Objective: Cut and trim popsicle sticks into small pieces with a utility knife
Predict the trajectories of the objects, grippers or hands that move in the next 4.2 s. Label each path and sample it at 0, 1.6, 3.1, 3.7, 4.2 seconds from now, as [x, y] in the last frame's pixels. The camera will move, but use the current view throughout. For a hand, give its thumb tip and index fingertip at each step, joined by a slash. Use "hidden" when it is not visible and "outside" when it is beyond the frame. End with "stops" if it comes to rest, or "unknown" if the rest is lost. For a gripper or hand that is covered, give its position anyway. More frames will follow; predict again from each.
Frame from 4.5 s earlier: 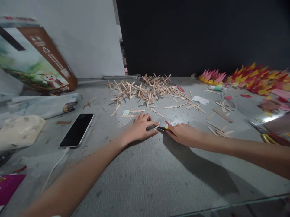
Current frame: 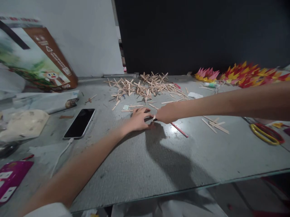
yellow and black utility knife: [155, 120] [156, 120] [163, 116] stops
short wooden popsicle stick: [154, 118] [151, 120] [156, 110] [156, 112] [156, 113]
left hand: [154, 127]/[153, 119] [153, 122]/[148, 125] [158, 113]/[156, 121] [158, 116]/[156, 125] [158, 118]/[156, 125]
right hand: [165, 121]/[163, 123] [164, 122]/[164, 124] [166, 116]/[158, 112] stops

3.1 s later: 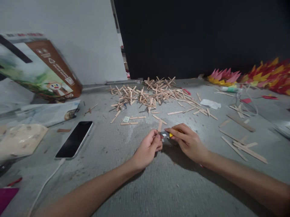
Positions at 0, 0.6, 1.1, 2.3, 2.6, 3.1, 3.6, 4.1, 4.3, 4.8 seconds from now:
left hand: [162, 134]/[160, 141] [163, 135]/[161, 146] [162, 136]/[160, 145] [162, 140]/[159, 145] [162, 141]/[160, 145] [162, 141]/[159, 146] [164, 144]/[160, 147] [165, 143]/[162, 149] [166, 145]/[162, 149] [166, 146]/[164, 150]

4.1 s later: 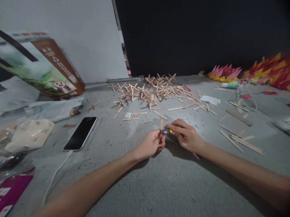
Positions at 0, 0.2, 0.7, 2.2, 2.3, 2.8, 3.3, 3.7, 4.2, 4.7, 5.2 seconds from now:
yellow and black utility knife: [170, 131] [170, 131] [171, 132] [178, 125] [178, 125] [173, 131] stops
left hand: [165, 136]/[162, 141] [166, 138]/[163, 142] [166, 139]/[164, 143] [168, 132]/[168, 141] stops
right hand: [173, 130]/[163, 128] [174, 130]/[163, 128] [174, 131]/[164, 128] [179, 128]/[173, 126] [180, 128]/[173, 126] [176, 131]/[167, 126] stops

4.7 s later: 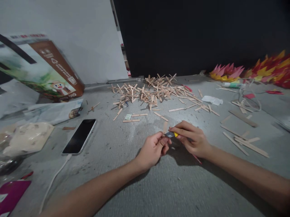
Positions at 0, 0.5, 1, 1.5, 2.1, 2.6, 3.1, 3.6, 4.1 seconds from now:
left hand: [169, 136]/[169, 145] [169, 136]/[168, 144] [169, 136]/[168, 145] [169, 136]/[169, 145] [167, 135]/[163, 144] [165, 134]/[162, 142] stops
right hand: [178, 135]/[169, 130] [178, 135]/[168, 130] [178, 135]/[168, 130] [178, 135]/[168, 130] [176, 135]/[165, 131] [174, 134]/[164, 131] stops

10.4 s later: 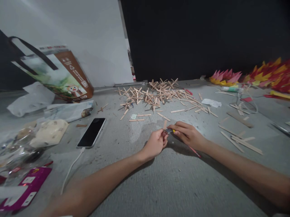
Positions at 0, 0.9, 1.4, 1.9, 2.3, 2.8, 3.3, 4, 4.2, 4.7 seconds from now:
left hand: [170, 134]/[165, 138] [169, 136]/[164, 139] [169, 136]/[165, 140] [170, 135]/[166, 139] [170, 130]/[165, 138] [168, 128]/[166, 137] [170, 129]/[166, 138] [170, 136]/[166, 140] stops

